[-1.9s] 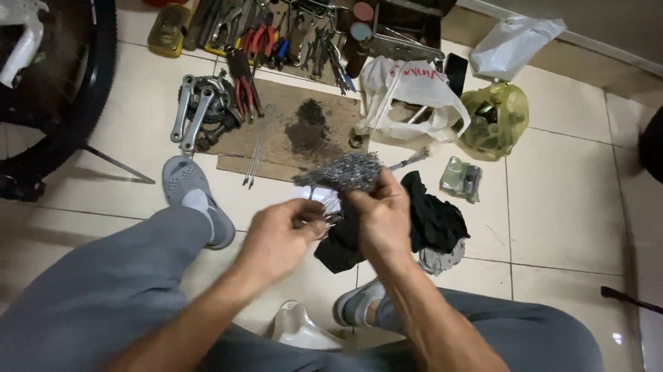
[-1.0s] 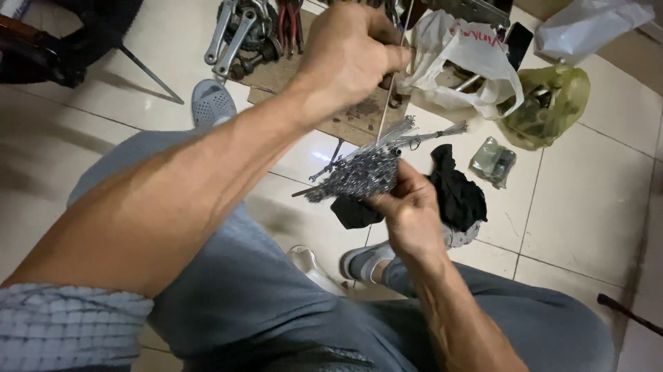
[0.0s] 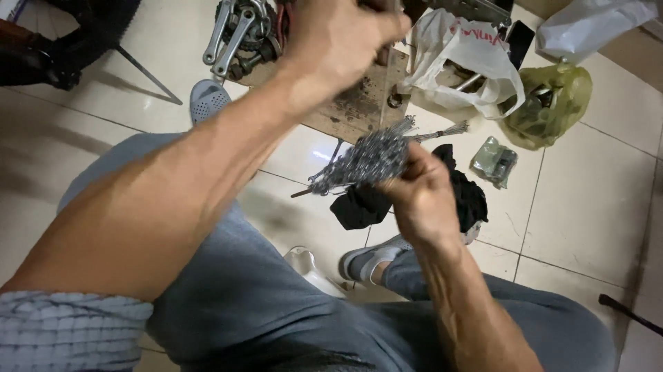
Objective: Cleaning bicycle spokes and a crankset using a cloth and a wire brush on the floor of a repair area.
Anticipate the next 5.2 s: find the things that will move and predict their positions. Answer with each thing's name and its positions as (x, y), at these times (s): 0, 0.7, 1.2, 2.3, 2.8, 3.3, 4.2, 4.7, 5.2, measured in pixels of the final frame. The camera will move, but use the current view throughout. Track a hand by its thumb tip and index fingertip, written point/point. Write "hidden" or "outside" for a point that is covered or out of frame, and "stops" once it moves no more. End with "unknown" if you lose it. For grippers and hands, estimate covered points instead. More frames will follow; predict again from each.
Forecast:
steel wool scrubber: (368, 161) (378, 130) (396, 95) (404, 127) (410, 151) (323, 195) (340, 210) stops
silver bicycle spoke: (390, 70) (390, 76) (367, 59) (351, 36) (342, 99) (333, 115) (371, 120) (446, 97) (493, 70)
black wiping cloth: (359, 208) (359, 208) (359, 208) (359, 208) (359, 208) (359, 208) (433, 161) (475, 145) (546, 56)
left hand: (412, 31)/(400, 22) (402, 35)/(403, 32) (371, 1)/outside (354, 21)/(352, 22) (351, 85)/(356, 80) (342, 101)/(345, 96) (380, 102)/(385, 93) (469, 76)/(488, 64) (459, 98)/(462, 92)
right hand: (368, 173)/(370, 150) (382, 153)/(380, 124) (398, 122)/(388, 100) (404, 140)/(406, 151) (410, 158)/(415, 163) (331, 203)/(332, 193) (465, 153)/(470, 139) (500, 72)/(509, 50) outside

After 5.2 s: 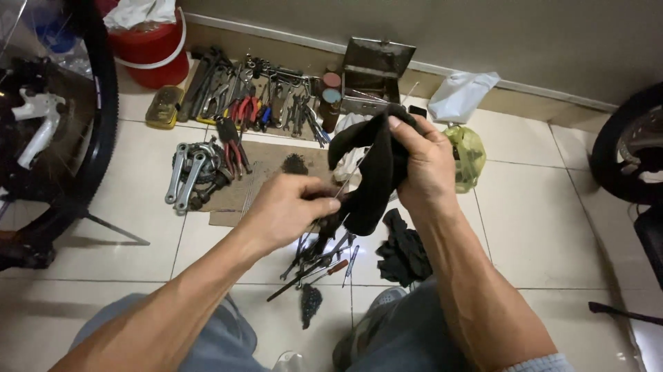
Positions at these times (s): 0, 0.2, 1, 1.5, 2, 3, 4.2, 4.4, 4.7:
silver bicycle spoke: (352, 178) (362, 165) (375, 151) (354, 164) (367, 128) (305, 138) (384, 131) (382, 143) (372, 160)
black wiping cloth: (375, 165) (380, 160) (388, 154) (359, 180) (345, 194) (311, 234) (357, 178) (372, 166) (414, 150)
left hand: (337, 202)/(341, 194) (336, 204)/(343, 197) (335, 209)/(339, 206) (339, 189)/(345, 186) (335, 182)/(336, 173) (313, 113)/(308, 107) (336, 200)/(337, 192) (343, 201)/(343, 191) (320, 201)/(325, 196)
right hand: (385, 122)/(389, 118) (396, 114)/(398, 113) (413, 104)/(413, 108) (376, 133)/(378, 138) (344, 156)/(350, 153) (312, 211)/(311, 209) (377, 135)/(380, 135) (397, 125)/(398, 127) (448, 107)/(445, 110)

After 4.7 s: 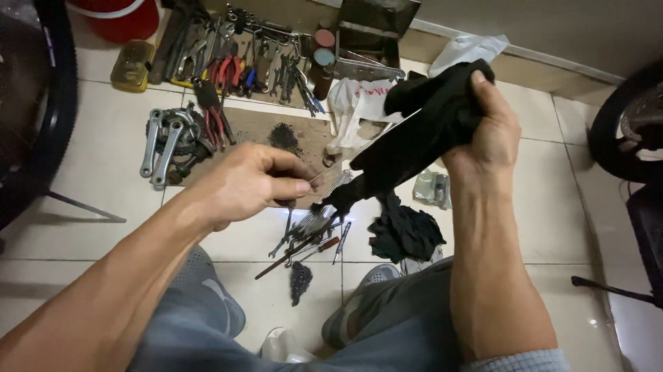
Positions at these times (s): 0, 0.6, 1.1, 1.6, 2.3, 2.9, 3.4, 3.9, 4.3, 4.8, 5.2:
silver bicycle spoke: (373, 139) (374, 110) (350, 128) (340, 116) (255, 135) (233, 164) (236, 172) stops
black wiping cloth: (423, 129) (332, 180) (367, 143) (286, 220) (280, 239) (333, 240) (323, 230) (338, 208) (347, 209) (335, 227) (342, 220)
left hand: (311, 187)/(317, 180) (304, 171)/(315, 166) (295, 169)/(304, 163) (327, 128)/(330, 115) (265, 125)/(263, 111) (234, 186)/(232, 184) (266, 199)/(262, 201) (301, 228)/(297, 225) (301, 227)/(299, 226) (301, 224)/(303, 222) (303, 219)/(304, 216)
right hand: (466, 76)/(461, 80) (360, 119)/(362, 111) (391, 100)/(395, 89) (315, 162)/(313, 156) (334, 208)/(336, 203) (368, 295)/(364, 284) (343, 297)/(339, 285) (336, 283)/(336, 272) (340, 283)/(336, 270) (330, 266)/(331, 263) (325, 264)/(326, 251)

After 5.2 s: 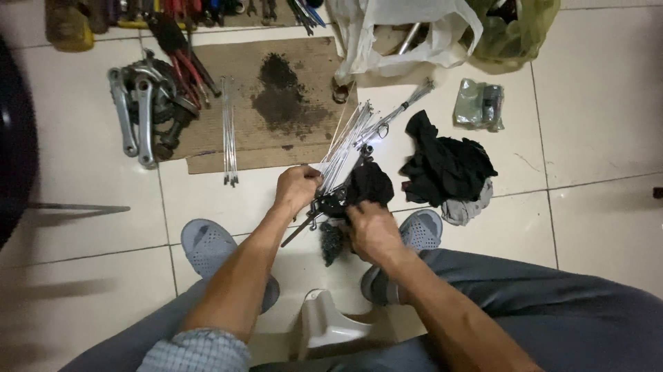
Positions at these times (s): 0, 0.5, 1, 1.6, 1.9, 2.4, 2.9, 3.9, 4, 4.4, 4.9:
steel wool scrubber: (330, 243) (323, 241) (288, 129) (247, 66) (261, 63) (249, 68) outside outside outside (253, 99) outside
black wiping cloth: (365, 190) (355, 232) stops
silver bicycle spoke: (330, 147) (316, 66) outside outside outside outside (280, 13) (264, 59) (264, 55) (264, 8) (257, 79)
left hand: (319, 179)/(320, 174) (291, 150)/(285, 140) (250, 121)/(245, 104) (248, 131)/(246, 102) (252, 128)/(267, 108) (217, 100)/(237, 82) (199, 163)/(224, 149) (154, 195)/(184, 188) (157, 201)/(192, 193) (180, 176)/(216, 168) (156, 213)/(182, 210)
right hand: (352, 228)/(351, 212) (326, 243)/(322, 230) (296, 148)/(302, 117) (240, 116)/outside (254, 95)/outside (185, 72)/outside outside outside outside (222, 35)/outside outside

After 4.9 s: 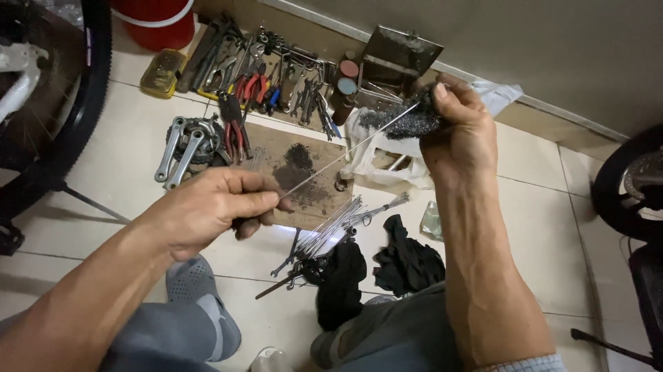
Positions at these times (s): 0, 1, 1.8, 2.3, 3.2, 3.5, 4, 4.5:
steel wool scrubber: (406, 120) (397, 120) (421, 113) (340, 164) (307, 234) (313, 203) (317, 227) (315, 211)
silver bicycle spoke: (345, 154) (335, 149) (356, 143) (368, 109) (312, 137) (318, 142) (305, 132) (309, 124)
left hand: (277, 199)/(286, 203) (265, 191)/(271, 191) (291, 190)/(296, 193) (309, 174)/(301, 179) (319, 106)/(319, 105) (323, 109)/(318, 112) (309, 96)/(297, 96) (309, 91)/(302, 88)
right hand: (437, 88)/(442, 75) (423, 89)/(431, 77) (443, 85)/(457, 76) (334, 146)/(354, 116) (301, 223)/(309, 197) (311, 181)/(317, 157) (307, 209)/(312, 184) (306, 187)/(313, 162)

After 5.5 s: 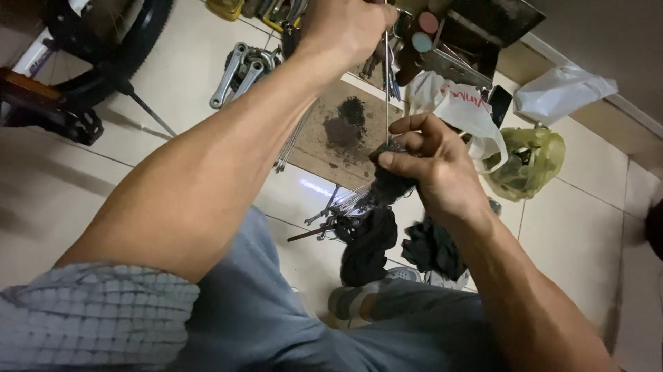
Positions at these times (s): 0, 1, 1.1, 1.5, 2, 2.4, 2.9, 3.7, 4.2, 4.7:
steel wool scrubber: (390, 178) (396, 163) (394, 167) (411, 133) (403, 152) (394, 163) (406, 122) (406, 139) (329, 242) (318, 259)
silver bicycle spoke: (387, 62) (384, 51) (384, 49) (402, 59) (384, 53) (375, 42) (399, 62) (372, 71) (378, 93) hidden
left hand: (383, 12)/(370, 21) (386, 0)/(388, 1) (388, 2)/(388, 3) (401, 7)/(396, 7) outside/(384, 7) outside (409, 15)/(395, 10) (392, 25)/(389, 5) (395, 39)/(387, 22) unknown
right hand: (383, 159)/(393, 131) (383, 147)/(390, 130) (369, 152)/(377, 136) (401, 99)/(396, 97) (389, 120)/(384, 123) (372, 137)/(372, 138) (394, 88)/(389, 91) (412, 110)/(408, 112) (322, 242)/(332, 232) (380, 220)/(389, 221)

